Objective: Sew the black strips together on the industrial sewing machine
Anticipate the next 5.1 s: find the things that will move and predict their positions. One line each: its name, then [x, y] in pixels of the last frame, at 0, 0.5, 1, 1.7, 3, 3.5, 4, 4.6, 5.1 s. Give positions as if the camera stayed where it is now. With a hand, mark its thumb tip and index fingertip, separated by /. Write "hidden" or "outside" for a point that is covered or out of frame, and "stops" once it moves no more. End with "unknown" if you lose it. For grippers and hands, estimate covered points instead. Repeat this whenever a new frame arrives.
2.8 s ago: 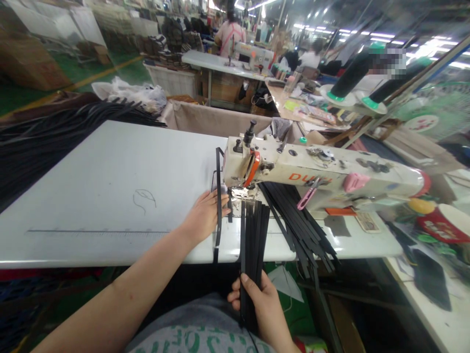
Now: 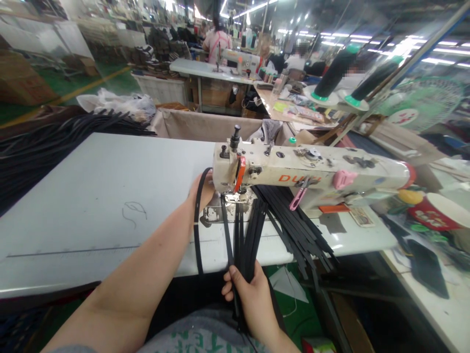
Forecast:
bundle of black strips: [246, 255] [247, 258] [248, 265] [249, 265] [246, 258] [246, 256] [246, 257] [247, 267] [251, 266]
long joined black strip: hidden [215, 223] [214, 221] [211, 220] [208, 218] [208, 219] [202, 221] [213, 222] [213, 221]
right hand: [231, 259]/[237, 264] [233, 263]/[238, 265] [241, 278]/[238, 282] [240, 278]/[241, 283] [231, 265]/[236, 267] [231, 261]/[235, 266] [232, 262]/[236, 266] [239, 275]/[236, 279] [238, 273]/[239, 276]

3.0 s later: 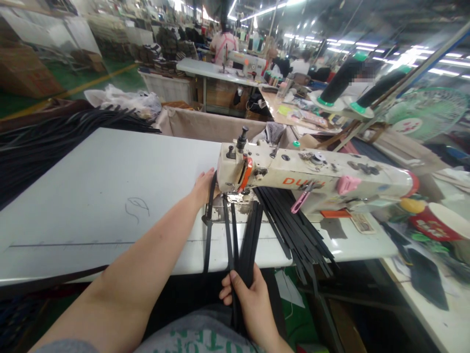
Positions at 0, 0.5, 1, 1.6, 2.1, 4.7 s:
bundle of black strips: [247, 259] [246, 257] [247, 258] [247, 268] [251, 267] [247, 256]
left hand: [224, 187]/[224, 183] [221, 183]/[222, 179] [219, 192]/[219, 189] [221, 215]/[226, 207] [223, 217]/[227, 207] unknown
right hand: [232, 266]/[236, 268] [232, 261]/[236, 266] [233, 262]/[236, 266] [239, 276]/[236, 279] [238, 274]/[238, 277] [234, 254]/[235, 262]

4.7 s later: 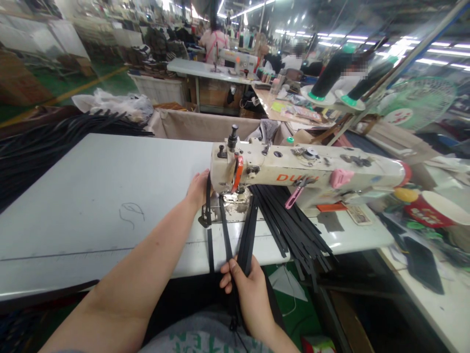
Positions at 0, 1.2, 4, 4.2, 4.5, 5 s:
bundle of black strips: [245, 255] [245, 264] [243, 259] [243, 258] [243, 259] [242, 267]
right hand: [231, 254]/[233, 262] [237, 277]/[235, 277] [230, 260]/[234, 266] [230, 261]/[234, 266] [231, 263]/[234, 267] [237, 274]/[233, 279]

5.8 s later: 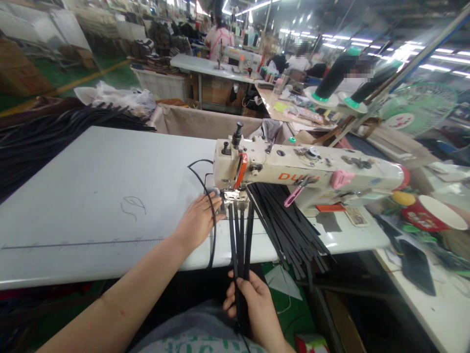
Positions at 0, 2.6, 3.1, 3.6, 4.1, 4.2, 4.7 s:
long joined black strip: [214, 214] [201, 215] [209, 218] [212, 219] [211, 215] stops
left hand: [222, 213]/[224, 202] [217, 178]/[220, 175] [221, 211]/[224, 201] [220, 211]/[223, 202] [222, 213]/[223, 202] [222, 213]/[224, 202] [218, 210]/[224, 201]
right hand: [235, 272]/[231, 274] [229, 255]/[232, 261] [230, 260]/[232, 266] [239, 268]/[235, 273] stops

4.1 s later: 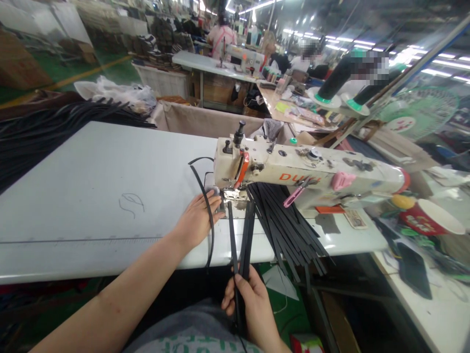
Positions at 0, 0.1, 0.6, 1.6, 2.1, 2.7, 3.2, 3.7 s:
long joined black strip: [211, 214] [210, 214] [207, 213] hidden hidden [199, 217] [211, 219] [210, 216]
right hand: [236, 269]/[234, 269] [235, 269]/[233, 270] [234, 268]/[235, 269] [230, 259]/[233, 265] [229, 254]/[232, 262] [231, 255]/[232, 263] [237, 260]/[231, 268] [239, 268]/[232, 273]

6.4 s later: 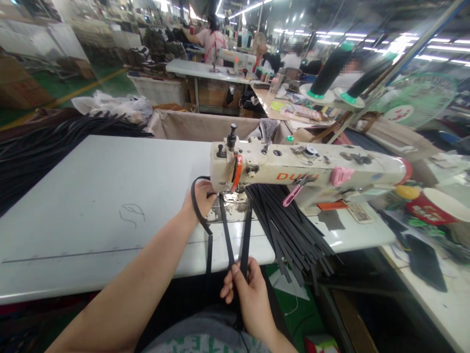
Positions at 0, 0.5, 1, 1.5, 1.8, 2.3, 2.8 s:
bundle of black strips: [245, 256] [267, 242] hidden hidden hidden hidden hidden
long joined black strip: [201, 218] [208, 223] stops
bundle of black strips: hidden hidden [277, 219] [278, 217] [279, 216] [280, 217] [271, 247]
left hand: [215, 194]/[218, 192] [221, 218]/[223, 208] [221, 218]/[224, 208] [222, 217]/[224, 207] [222, 217]/[224, 204] [217, 213]/[220, 203] [212, 211]/[217, 204]
right hand: [234, 261]/[237, 268] [261, 254]/[266, 243] [278, 233]/[288, 224] [278, 229]/[285, 224] [279, 228]/[282, 228] [276, 225]/[278, 225] [262, 243]/[262, 242]

